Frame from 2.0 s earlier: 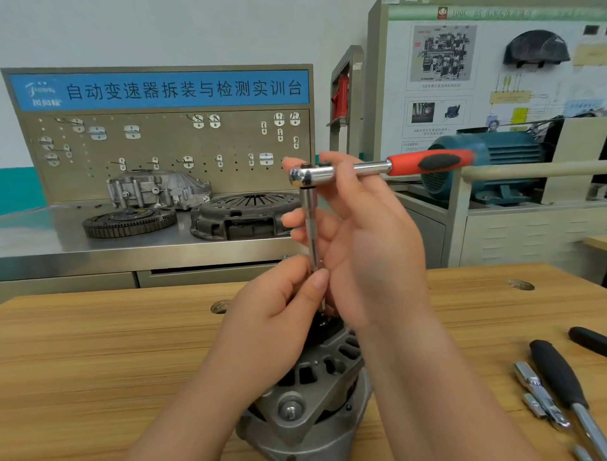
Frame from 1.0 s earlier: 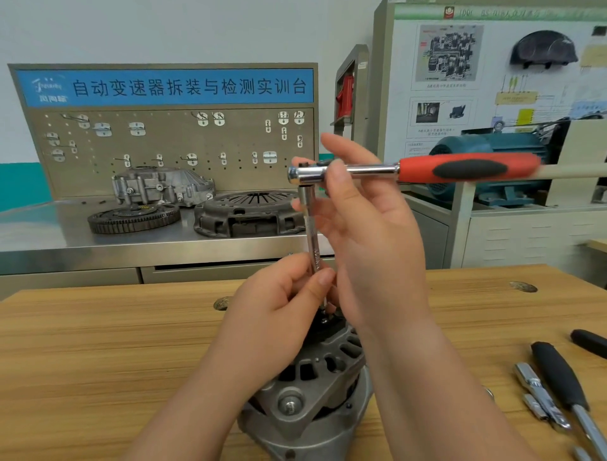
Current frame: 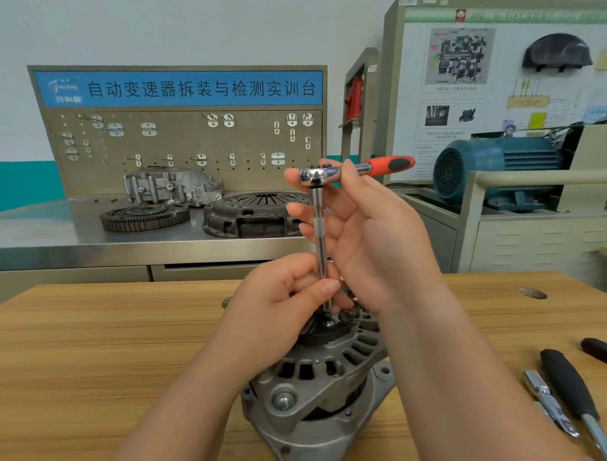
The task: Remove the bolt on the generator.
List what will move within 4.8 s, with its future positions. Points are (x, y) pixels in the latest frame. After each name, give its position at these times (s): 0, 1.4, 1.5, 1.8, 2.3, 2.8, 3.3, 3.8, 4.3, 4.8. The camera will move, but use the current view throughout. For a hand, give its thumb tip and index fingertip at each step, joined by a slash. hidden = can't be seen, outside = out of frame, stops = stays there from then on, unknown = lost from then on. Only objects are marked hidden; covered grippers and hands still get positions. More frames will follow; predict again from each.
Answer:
red-handled ratchet wrench with extension bar: (341, 172) (275, 151) (274, 149) (292, 147) (302, 154) (346, 166) (457, 146) (502, 181) (480, 188) (482, 187)
gray metal generator (alternator): (318, 375) (318, 375) (318, 375) (318, 375) (318, 375) (318, 375) (317, 385) (309, 373) (304, 372) (297, 369)
short silver bolt: hidden (339, 291) (375, 301) (414, 366) (457, 438) stops
left hand: (337, 283)/(347, 286) (306, 254)/(320, 258) (306, 252)/(323, 253) (313, 256)/(333, 258) (315, 263)/(337, 270) (323, 272)/(342, 270) (334, 374)/(317, 254) (276, 345)/(273, 276) (252, 358)/(278, 304) (247, 336)/(258, 297)
right hand: (338, 160)/(314, 166) (333, 268)/(345, 281) (365, 279)/(377, 291) (431, 379)/(440, 387) (434, 410)/(450, 417) (361, 148)/(308, 170) (477, 115)/(424, 98) (520, 163)/(481, 147) (495, 169)/(458, 158) (501, 170)/(461, 158)

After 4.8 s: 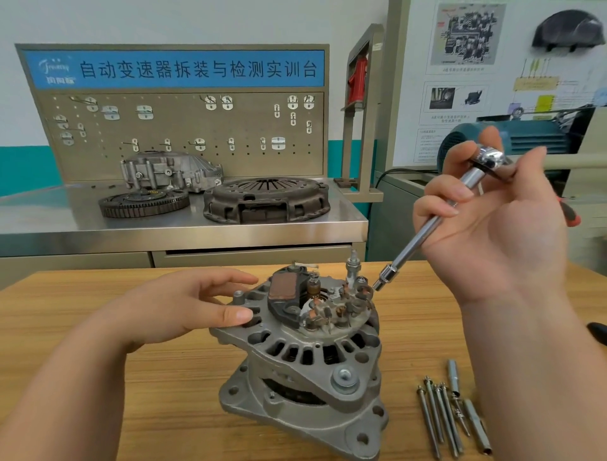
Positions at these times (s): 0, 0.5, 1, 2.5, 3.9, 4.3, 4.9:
red-handled ratchet wrench with extension bar: (503, 166) (487, 166) (469, 166) (423, 165) (392, 157) (411, 163) (406, 153)
gray metal generator (alternator): (305, 354) (315, 363) (312, 364) (313, 354) (317, 369) stops
left hand: (256, 321)/(264, 283) (361, 339)/(358, 267) (345, 348)/(356, 277) (342, 296)/(350, 266) (360, 283)/(348, 307) (358, 284)/(357, 284) (361, 283)/(361, 277)
right hand: (524, 148)/(482, 135) (510, 141)/(466, 130) (490, 141)/(443, 130) (381, 127)/(344, 142) (400, 137)/(353, 135) (352, 152)/(342, 117) (356, 151)/(340, 122)

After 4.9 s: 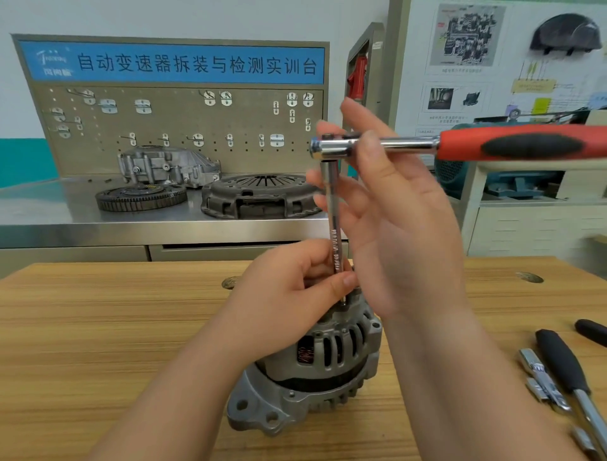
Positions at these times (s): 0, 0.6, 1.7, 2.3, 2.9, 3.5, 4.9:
red-handled ratchet wrench with extension bar: (403, 144) (413, 148) (391, 145) (411, 150) (416, 144) (407, 150) (409, 146)
left hand: (357, 273)/(357, 268) (366, 273)/(353, 277) (362, 270)/(348, 283) (353, 271)/(339, 287) (360, 274)/(345, 273) (362, 274)/(344, 268) (354, 269)/(345, 285)
right hand: (354, 141)/(339, 112) (382, 137)/(355, 124) (388, 137)/(353, 124) (384, 137)/(359, 121) (370, 130)/(356, 109) (354, 143)/(345, 109) (376, 132)/(357, 113)

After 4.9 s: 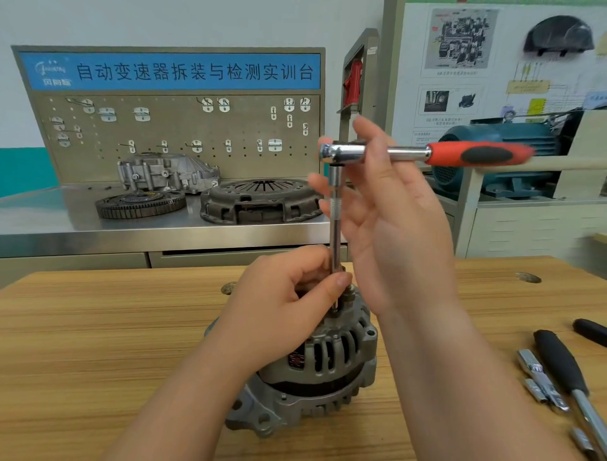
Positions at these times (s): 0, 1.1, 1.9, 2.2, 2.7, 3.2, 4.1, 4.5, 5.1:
red-handled ratchet wrench with extension bar: (398, 154) (391, 157) (381, 155) (389, 162) (387, 162) (388, 159) (404, 155) (400, 152) (409, 154)
left hand: (348, 274)/(340, 290) (348, 276)/(340, 284) (351, 273)/(338, 283) (353, 276)/(344, 273) (353, 278)/(342, 275) (353, 279)/(343, 276) (353, 272)/(333, 286) (353, 275)/(340, 281) (353, 277)/(334, 288)
right hand: (366, 141)/(348, 123) (340, 152)/(334, 124) (381, 142)/(346, 137) (342, 146)/(337, 112) (338, 151)/(331, 111) (339, 154)/(330, 118) (351, 148)/(338, 118) (366, 140)/(347, 121) (358, 145)/(350, 111)

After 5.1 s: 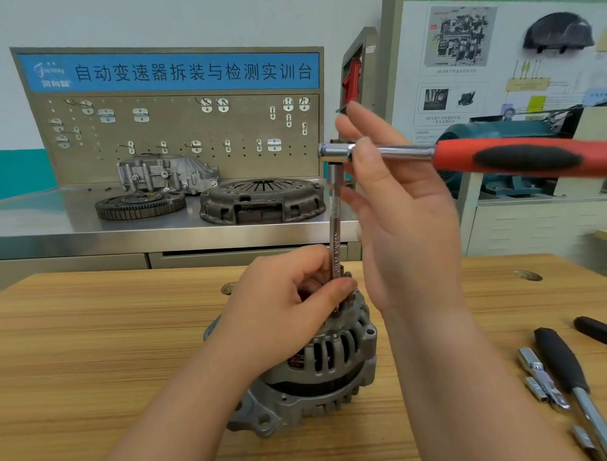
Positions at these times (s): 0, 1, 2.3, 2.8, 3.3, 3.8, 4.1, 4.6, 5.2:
red-handled ratchet wrench with extension bar: (406, 153) (402, 157) (376, 153) (377, 153) (378, 152) (378, 151) (399, 156) (402, 155) (396, 149)
left hand: (351, 277)/(332, 288) (349, 274)/(337, 282) (354, 274)/(345, 282) (356, 274)/(341, 288) (360, 278)/(345, 286) (358, 277)/(337, 290) (355, 277)/(343, 285) (352, 276)/(343, 281) (360, 280)/(346, 285)
right hand: (355, 144)/(346, 109) (345, 134)/(335, 97) (379, 136)/(327, 138) (378, 140)/(332, 135) (378, 138)/(330, 136) (378, 137)/(335, 135) (347, 148)/(336, 113) (353, 146)/(336, 119) (374, 138)/(332, 130)

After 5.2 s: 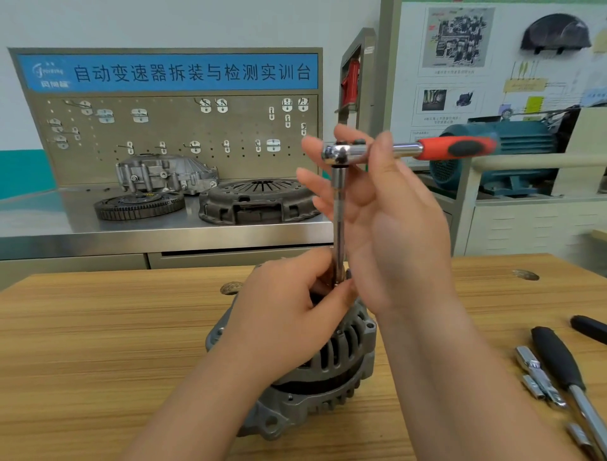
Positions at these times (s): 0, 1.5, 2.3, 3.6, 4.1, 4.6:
red-handled ratchet wrench with extension bar: (394, 150) (402, 156) (379, 159) (401, 152) (399, 154) (393, 150)
left hand: (358, 279)/(344, 285) (358, 280)/(338, 295) (356, 269)/(346, 283) (351, 273)/(339, 289) (352, 276)/(335, 292) (354, 275)/(343, 288)
right hand: (371, 139)/(330, 131) (379, 136)/(349, 119) (338, 147)/(339, 104) (363, 133)/(342, 120) (375, 140)/(344, 130) (367, 138)/(335, 129)

